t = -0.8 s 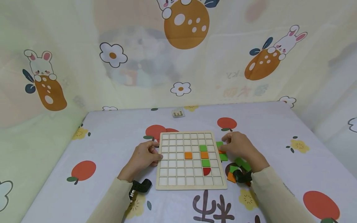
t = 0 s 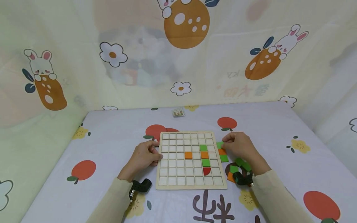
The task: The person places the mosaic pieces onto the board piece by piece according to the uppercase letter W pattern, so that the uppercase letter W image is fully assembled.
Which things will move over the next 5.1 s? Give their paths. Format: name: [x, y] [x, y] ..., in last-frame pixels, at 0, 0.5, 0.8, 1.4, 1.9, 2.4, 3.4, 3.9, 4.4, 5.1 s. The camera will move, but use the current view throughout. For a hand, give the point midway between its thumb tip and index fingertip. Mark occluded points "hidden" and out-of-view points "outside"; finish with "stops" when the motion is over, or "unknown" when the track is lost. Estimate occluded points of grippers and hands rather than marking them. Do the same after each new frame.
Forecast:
green square tile: [220, 145] [219, 143] [220, 144] [220, 144] [221, 144] [210, 147] [195, 156] [191, 159] [189, 161] [189, 162]
right hand: [226, 143] [224, 140] [225, 143] [225, 144] [225, 144] [215, 146] [200, 157] [197, 159] [195, 161] [195, 162]

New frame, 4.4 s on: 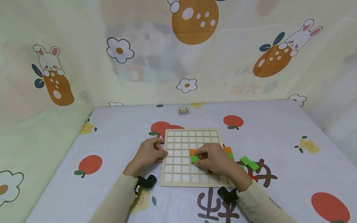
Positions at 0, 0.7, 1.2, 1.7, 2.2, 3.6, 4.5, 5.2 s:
right hand: [201, 159] [201, 160] [200, 160] [203, 155] [223, 147] [234, 147] stops

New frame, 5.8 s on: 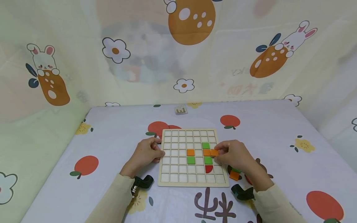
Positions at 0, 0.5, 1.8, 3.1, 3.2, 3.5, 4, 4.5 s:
orange square tile: [215, 153] [204, 160] [192, 167] stops
right hand: [219, 153] [209, 161] [198, 169] [201, 162] [207, 157] [225, 151] [230, 156] [231, 157]

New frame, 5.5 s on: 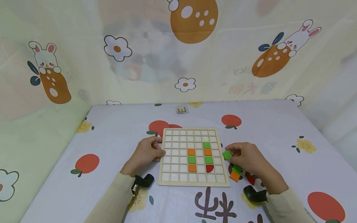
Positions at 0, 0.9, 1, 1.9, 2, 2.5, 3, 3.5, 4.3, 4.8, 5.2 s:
green square tile: [227, 155] [227, 155] [227, 155] [214, 157] [211, 159] [204, 163] [201, 166] stops
right hand: [231, 154] [231, 154] [231, 154] [217, 156] [216, 157] [208, 162] [205, 165] [205, 166] [205, 167] [205, 165] [208, 159]

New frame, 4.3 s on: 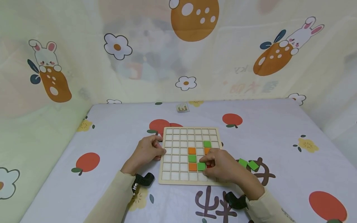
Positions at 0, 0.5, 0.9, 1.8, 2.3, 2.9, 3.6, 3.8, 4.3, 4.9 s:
green square tile: [243, 162] [243, 162] [243, 162] [243, 162] [243, 162] [238, 157] [230, 158] [230, 158] [232, 157] [218, 153]
right hand: [206, 166] [206, 164] [209, 158] [245, 159] [246, 162] [243, 155] [234, 158] [234, 157] [235, 158] [222, 154]

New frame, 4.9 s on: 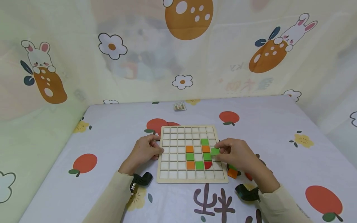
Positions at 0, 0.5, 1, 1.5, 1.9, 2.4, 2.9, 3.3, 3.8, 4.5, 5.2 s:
green square tile: [215, 151] [202, 154] [193, 159] [185, 162] [182, 163] stops
right hand: [219, 152] [207, 154] [198, 160] [192, 162] [189, 163] [188, 164] [188, 164] [188, 164] [193, 161] [237, 156] [257, 157]

